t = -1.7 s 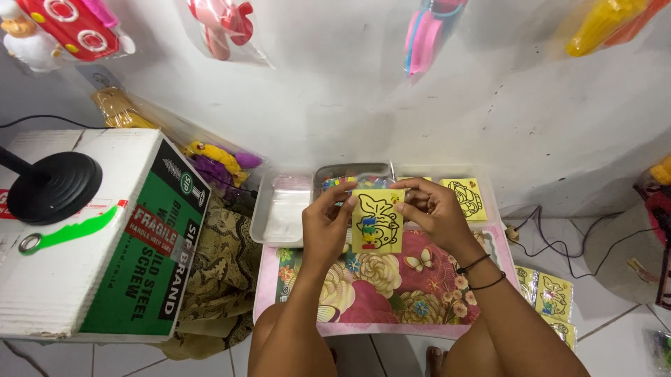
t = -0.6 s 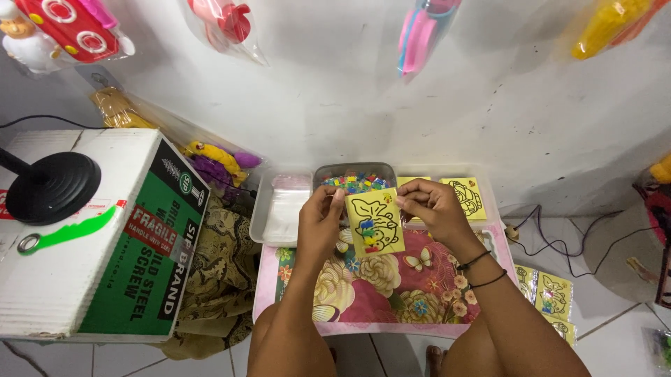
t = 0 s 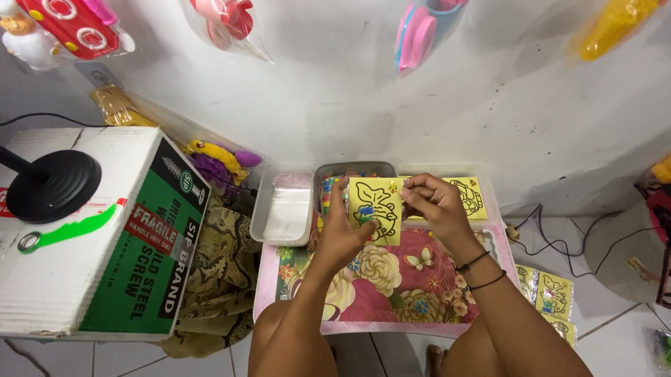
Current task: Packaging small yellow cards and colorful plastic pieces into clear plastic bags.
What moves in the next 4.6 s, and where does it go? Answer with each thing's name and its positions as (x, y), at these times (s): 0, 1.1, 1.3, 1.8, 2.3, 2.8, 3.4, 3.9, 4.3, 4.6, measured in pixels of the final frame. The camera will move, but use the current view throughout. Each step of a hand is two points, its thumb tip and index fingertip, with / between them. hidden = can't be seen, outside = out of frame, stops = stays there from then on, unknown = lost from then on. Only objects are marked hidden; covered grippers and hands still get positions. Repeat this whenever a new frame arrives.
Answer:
bagged yellow fish card with colorful pieces: (375, 210) (363, 205) (361, 205) (364, 204) (364, 204) (362, 205) (364, 208) (371, 211) stops
left hand: (376, 228)/(349, 179) (372, 211)/(336, 178) (373, 209)/(336, 178) (369, 218)/(339, 177) (371, 217)/(338, 175) (384, 210)/(342, 175) (377, 217)/(346, 177) (373, 199)/(344, 178) (353, 201)/(337, 178) (350, 202)/(346, 197)
right hand: (405, 190)/(404, 186) (376, 233)/(379, 199) (374, 230)/(379, 195) (374, 227)/(380, 192) (373, 227)/(380, 193) (377, 232)/(375, 196) (382, 210)/(387, 181) (397, 208)/(401, 168) (400, 207)/(403, 171) (398, 208)/(400, 189)

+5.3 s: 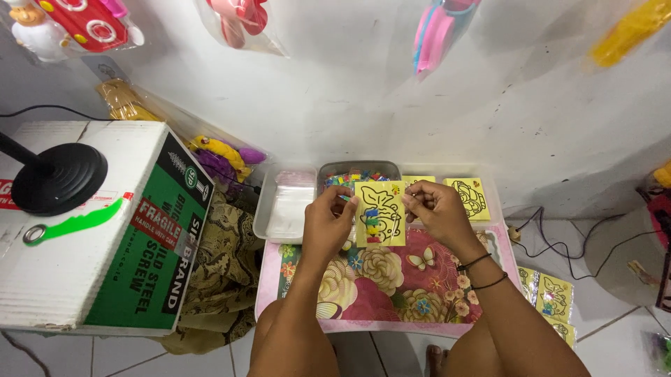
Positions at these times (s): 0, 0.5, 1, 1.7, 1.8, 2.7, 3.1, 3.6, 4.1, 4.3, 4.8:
bagged yellow fish card with colorful pieces: (380, 214) (382, 214) (381, 212) (380, 212) (380, 212) (393, 198) (444, 192) (582, 237) (608, 337) (601, 345) (596, 354)
left hand: (354, 201)/(352, 197) (356, 210)/(353, 198) (353, 211)/(352, 198) (351, 208)/(352, 196) (351, 208)/(352, 196) (347, 200)/(348, 187) (365, 205)/(365, 194) (401, 240)/(404, 221) (393, 257)/(388, 247) (385, 270)/(382, 256) (379, 270)/(376, 257)
right hand: (406, 199)/(403, 199) (408, 196)/(405, 198) (408, 198)/(404, 197) (408, 204)/(403, 198) (408, 203)/(403, 198) (423, 191)/(417, 184) (468, 181)/(465, 180) (590, 229)/(588, 229) (625, 343)/(617, 339) (617, 353)/(610, 350) (611, 353)/(608, 353)

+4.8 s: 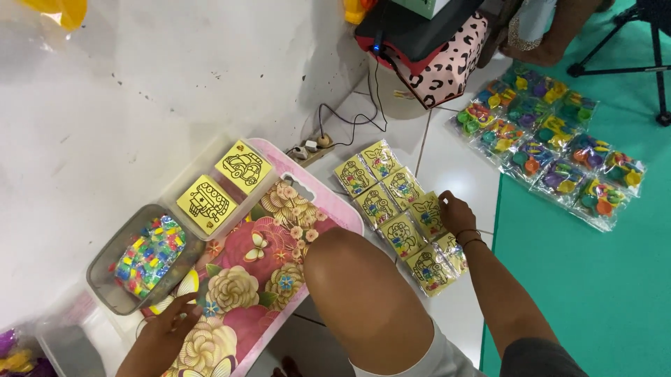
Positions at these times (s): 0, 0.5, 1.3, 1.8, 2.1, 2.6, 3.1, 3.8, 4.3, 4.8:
bagged yellow fish card with colorful pieces: (428, 215) (441, 227) (443, 238) (453, 244) stops
left hand: (197, 316)/(196, 301) (204, 303)/(205, 291) (205, 299)/(208, 286) (202, 301)/(205, 288) (204, 301)/(207, 288) (205, 301)/(207, 287) (206, 298)/(208, 285) stops
right hand: (441, 203)/(441, 202) (454, 231)/(458, 211) (450, 247)/(463, 225) (388, 245)/(386, 238) (381, 243)/(385, 233) (385, 240)/(387, 233) (397, 255)/(388, 241) (405, 227)/(415, 216) (403, 228)/(415, 217) (402, 231)/(412, 218)

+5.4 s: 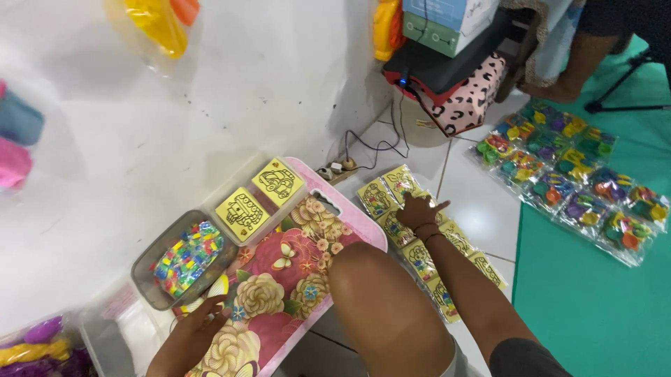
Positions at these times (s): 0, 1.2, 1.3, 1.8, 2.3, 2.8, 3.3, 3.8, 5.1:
clear plastic bag: hidden hidden hidden (165, 261) (109, 302) (134, 286) (147, 275) (114, 266) (101, 296)
left hand: (226, 317)/(226, 302) (174, 271)/(178, 264) (182, 269)/(184, 264) (187, 270)/(182, 268) (109, 297)/(108, 299) (154, 328)/(151, 318) (138, 318)/(131, 312) (79, 316)/(78, 309) (90, 315)/(82, 316)
right hand: (404, 214)/(405, 202) (263, 276)/(276, 262) (257, 280)/(275, 260) (234, 288)/(266, 273) (222, 284)/(249, 276) (127, 293)/(152, 261) (159, 250)/(158, 247) (124, 253)/(128, 252) (110, 270)/(107, 276)

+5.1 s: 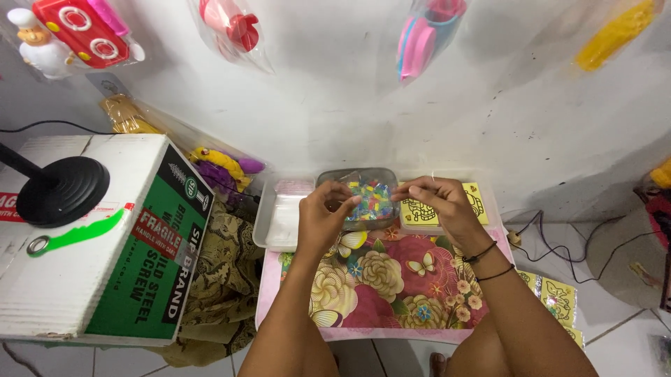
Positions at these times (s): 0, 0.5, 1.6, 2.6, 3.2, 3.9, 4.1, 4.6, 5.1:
clear plastic bag: (372, 194) (368, 195) (367, 190) (347, 182) (350, 181) (346, 182) (348, 178) (354, 177) (354, 180)
yellow card with tank drawing: (418, 207) (418, 207) (418, 207) (418, 207) (418, 207) (423, 197) (429, 184) (439, 162) (445, 164)
left hand: (360, 199)/(350, 194) (356, 198)/(355, 193) (354, 195)/(351, 198) (345, 189)/(344, 192) (345, 190)/(344, 193) (342, 190)/(342, 193) (341, 188)/(339, 192) (338, 186)/(337, 189) (342, 190)/(342, 192)
right hand: (412, 188)/(398, 188) (418, 183)/(391, 184) (428, 182)/(399, 174) (427, 210)/(443, 213) (428, 210)/(442, 204) (432, 196)/(436, 197) (446, 187)/(445, 189) (447, 177)/(472, 134) (454, 173)/(471, 137)

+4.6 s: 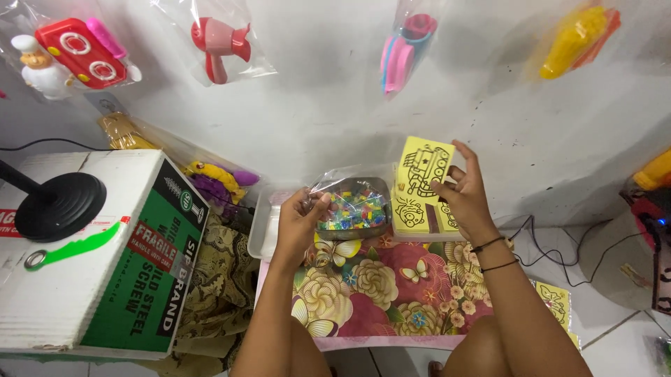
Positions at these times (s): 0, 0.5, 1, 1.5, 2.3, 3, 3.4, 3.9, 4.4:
clear plastic bag: (344, 186) (344, 189) (348, 195) (350, 192) (352, 191) (357, 186) (358, 186) (358, 187) (369, 188)
yellow card with tank drawing: (425, 170) (430, 172) (424, 175) (427, 168) (426, 173) (421, 175) (419, 173) (404, 178) (412, 177)
left hand: (328, 195)/(328, 198) (332, 199)/(332, 201) (337, 205)/(336, 206) (339, 206)/(337, 208) (335, 204)/(335, 201) (338, 201)/(335, 196) (338, 201)/(335, 194) (341, 203)/(340, 189) (344, 210)/(350, 193)
right hand: (434, 185)/(457, 143) (441, 180)/(456, 146) (439, 177)/(451, 149) (447, 171)/(460, 151) (447, 171)/(460, 156) (444, 171)/(454, 161) (446, 170)/(457, 163) (427, 178)/(436, 161) (435, 179)/(438, 165)

